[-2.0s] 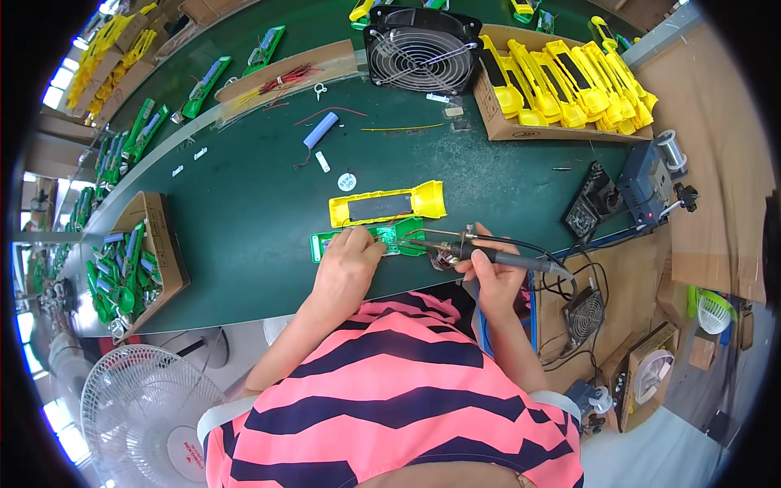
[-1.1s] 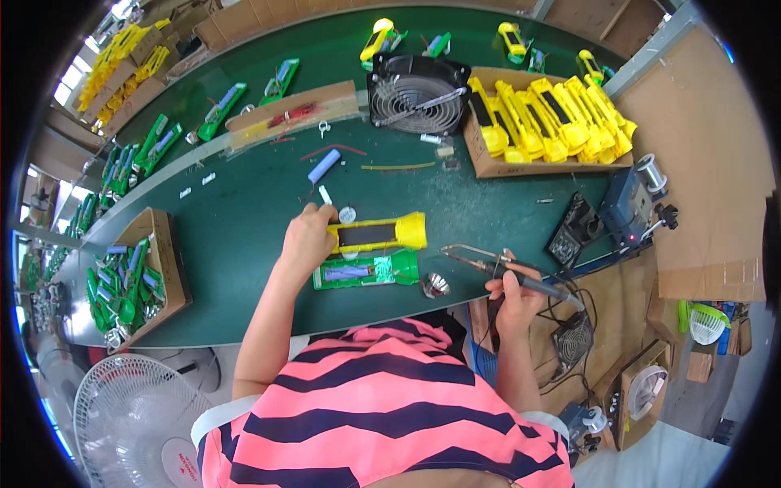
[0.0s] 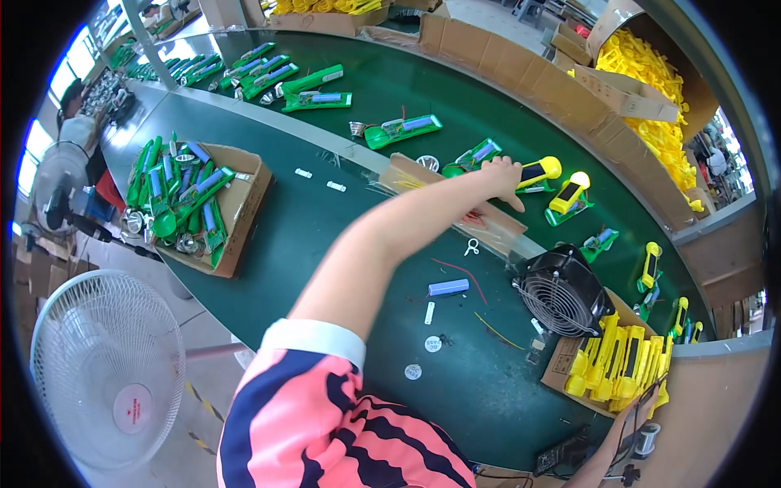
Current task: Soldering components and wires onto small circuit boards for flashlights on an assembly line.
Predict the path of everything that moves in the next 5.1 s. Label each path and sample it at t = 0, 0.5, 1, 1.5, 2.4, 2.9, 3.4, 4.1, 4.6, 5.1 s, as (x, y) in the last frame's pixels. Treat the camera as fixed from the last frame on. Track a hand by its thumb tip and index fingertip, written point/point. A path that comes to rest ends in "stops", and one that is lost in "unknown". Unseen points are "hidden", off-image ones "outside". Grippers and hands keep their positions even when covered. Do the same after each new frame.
soldering iron: (635, 415) (658, 416) (513, 430) (493, 425) (487, 429) (473, 434) (466, 431) (463, 419) (475, 448) (474, 440)
yellow flashlight shell: hidden (660, 373) (501, 379) (494, 378) (488, 383) (449, 393) (435, 400) (429, 394) (436, 404) (433, 402)
green flashlight body with circuit board: hidden hidden hidden (206, 163) (441, 443) (429, 443) stops
left hand: (513, 211)/(509, 172) (242, 198)/(238, 179) (228, 159)/(227, 157) (216, 156)/(201, 112) (409, 421)/(432, 419) (427, 402)/(437, 400) (403, 373)/(403, 374) stops
right hand: (642, 394)/(657, 387) (645, 399)/(658, 387) (506, 423)/(521, 415) (487, 421)/(502, 416) (481, 424)/(496, 420) (461, 426)/(477, 420) (454, 426)/(462, 418) (454, 412)/(454, 406) (461, 443)/(478, 436) (447, 437)/(480, 425)

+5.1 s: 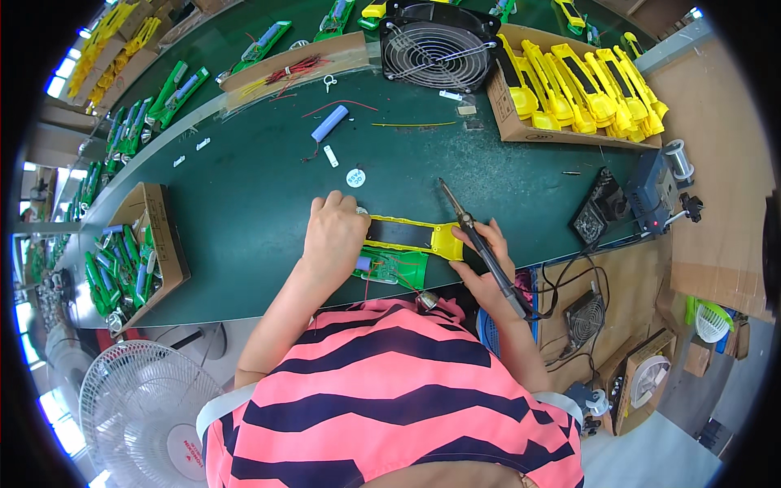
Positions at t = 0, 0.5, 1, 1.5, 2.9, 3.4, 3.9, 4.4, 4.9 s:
soldering iron: (481, 248) (480, 246) (465, 240) (493, 238) (440, 252) (471, 239) (490, 281) (489, 268) (488, 267)
yellow flashlight shell: (409, 235) (405, 234) (384, 228) (382, 227) (390, 220) (398, 201) stops
green flashlight body with circuit board: (381, 266) (381, 266) (381, 266) (381, 266) (381, 266) (392, 240) stops
left hand: (352, 230)/(356, 228) (399, 267)/(401, 263) (400, 247)/(402, 240) (390, 233)/(392, 232) (383, 246)/(387, 237) (395, 260)/(402, 252) (395, 252)/(391, 246) stops
right hand: (454, 263)/(471, 227) (454, 260)/(471, 224) (441, 254)/(453, 224) (480, 239)/(482, 229) (419, 279)/(436, 227) (437, 268)/(452, 219) (468, 280)/(471, 267) (477, 264)/(484, 245) (477, 264)/(485, 244)

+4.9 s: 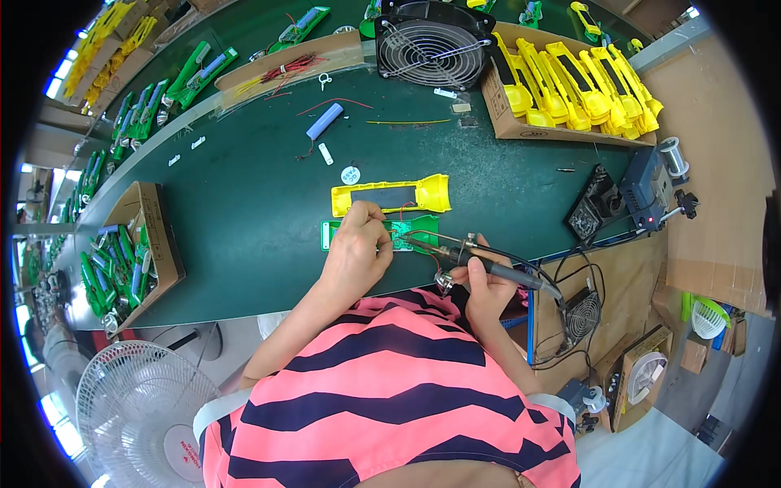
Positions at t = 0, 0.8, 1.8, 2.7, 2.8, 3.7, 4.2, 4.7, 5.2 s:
soldering iron: (481, 264) (502, 268) (493, 265) (504, 262) (510, 263) (584, 260) (630, 207) (623, 113) (661, 148)
yellow flashlight shell: (390, 196) (390, 196) (390, 196) (390, 196) (390, 196) (390, 212) outside outside outside
green flashlight body with circuit board: (388, 234) (388, 235) (387, 234) (385, 237) (386, 237) (381, 229) outside (328, 5) (328, 5)
green flashlight body with circuit board: (299, 28) (299, 28) (299, 28) (299, 28) (299, 28) (299, 28) (299, 28) outside (157, 60)
left hand: (383, 244)/(381, 240) (377, 239)/(376, 231) (380, 258)/(390, 246) (378, 263)/(390, 247) (380, 262)/(391, 246) (348, 235)/(330, 216) (308, 13)/(289, 5) (362, 21)/(348, 8) (230, 101)/(212, 93)
right hand: (470, 260)/(477, 240) (481, 263)/(489, 244) (477, 263)/(483, 247) (486, 257)/(490, 238) (493, 258)/(498, 237) (569, 242)/(575, 235) (620, 195)/(629, 186) (613, 116)/(629, 101) (635, 140)/(644, 119)

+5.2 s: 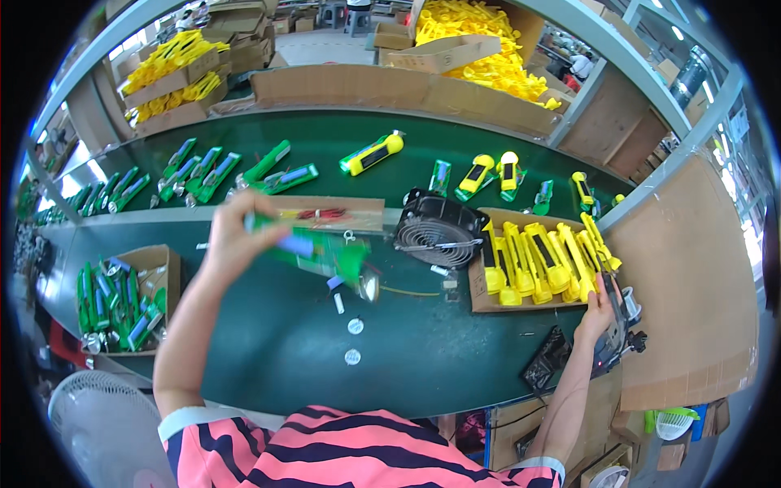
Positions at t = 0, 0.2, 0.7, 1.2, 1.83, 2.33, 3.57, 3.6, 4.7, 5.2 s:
soldering iron: (610, 296) (563, 332) (441, 382) (431, 396) (424, 372) (434, 377) (445, 388) (444, 387) (447, 371) (459, 380)
yellow flashlight shell: (578, 266) (511, 297) (406, 347) (387, 365) (379, 364) (381, 365) (388, 370) (387, 370) (364, 364) (363, 364)
green flashlight body with circuit board: (307, 249) (345, 378) (340, 385) (358, 389) stops
left hand: (288, 236)/(276, 222) (322, 365)/(312, 354) (382, 388)/(389, 380) (343, 355)/(346, 352) (346, 355)/(349, 354) (342, 355)/(345, 356) (374, 385)/(383, 376) (374, 383)/(382, 377) (367, 371)/(372, 369) (369, 368)/(371, 369)
right hand: (588, 294)/(597, 275) (531, 342)/(540, 321) (428, 383)/(440, 369) (415, 397)/(424, 380) (410, 369)/(409, 365) (420, 376)/(420, 369) (422, 397)/(434, 371) (421, 397)/(433, 371) (430, 374)/(431, 366) (441, 382)/(443, 373)

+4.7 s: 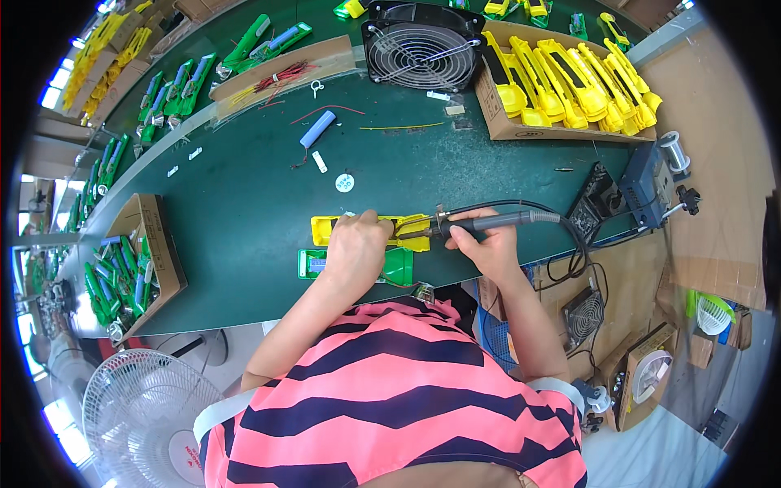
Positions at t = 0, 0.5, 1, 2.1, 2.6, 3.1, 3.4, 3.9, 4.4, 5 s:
soldering iron: (470, 224) (486, 236) (421, 253) (481, 274) (475, 272) (494, 274) (489, 273) (483, 268) (491, 267) (483, 264)
yellow flashlight shell: (371, 231) (370, 231) (370, 229) (386, 207) stops
green flashlight body with circuit board: (356, 265) (356, 265) (356, 265) (380, 246) (379, 246) (381, 246) (380, 245) stops
left hand: (375, 239)/(381, 235) (378, 235)/(380, 235) (380, 237)/(380, 235) (380, 256)/(378, 252) (379, 255)/(378, 250) (380, 252)/(377, 248) (377, 251)/(375, 237) (362, 286)/(382, 271) (376, 276)/(389, 258) (376, 271)/(387, 254)
right hand: (450, 231)/(450, 220) (464, 240)/(465, 228) (399, 291)/(417, 232) (463, 276)/(471, 258) (455, 273)/(463, 254) (472, 271)/(482, 249) (470, 273)/(478, 251) (466, 271)/(471, 254) (474, 267)/(477, 256) (465, 263)/(467, 254)

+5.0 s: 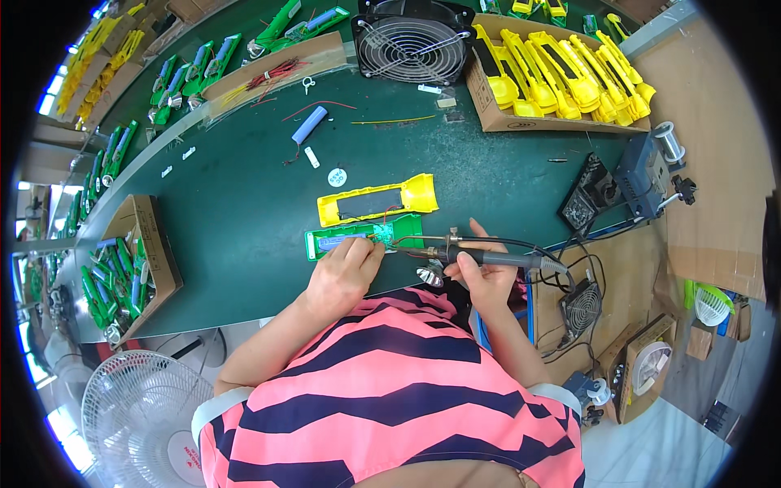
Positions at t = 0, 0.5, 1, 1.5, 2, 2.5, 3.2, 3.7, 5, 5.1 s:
soldering iron: (476, 256) (473, 255) (496, 260) (542, 251) (581, 235) (575, 235) (611, 109) (625, 115) (462, 272) (466, 253)
yellow flashlight shell: (377, 201) (377, 201) (377, 201) (370, 196) (320, 44) (275, 6) (287, 1) stops
green flashlight body with circuit board: (367, 237) (368, 237) (368, 237) (368, 235) (350, 69) (284, 21) (290, 13) (295, 5) stops
yellow flashlight shell: hidden hidden hidden hidden hidden hidden (620, 85) (603, 80) (401, 236) (402, 238)
green flashlight body with circuit board: (278, 24) (278, 24) (278, 24) (278, 24) (278, 24) (278, 24) (299, 12) (263, 231) (368, 268) (368, 268)
left hand: (368, 265)/(379, 247) (371, 263)/(378, 246) (374, 261)/(381, 244) (313, 220)/(315, 203) (287, 107)/(262, 72) (289, 8)/(265, 10) (313, 8)/outside (252, 178)/(237, 161) (346, 229)/(347, 226) (351, 232)/(352, 231)
right hand: (458, 255)/(460, 246) (453, 255)/(454, 245) (475, 261)/(480, 240) (519, 243)/(530, 224) (564, 221)/(570, 210) (563, 227)/(570, 219) (591, 110)/(610, 88) (605, 103)/(607, 84) (442, 267)/(446, 251) (444, 252)/(445, 237)

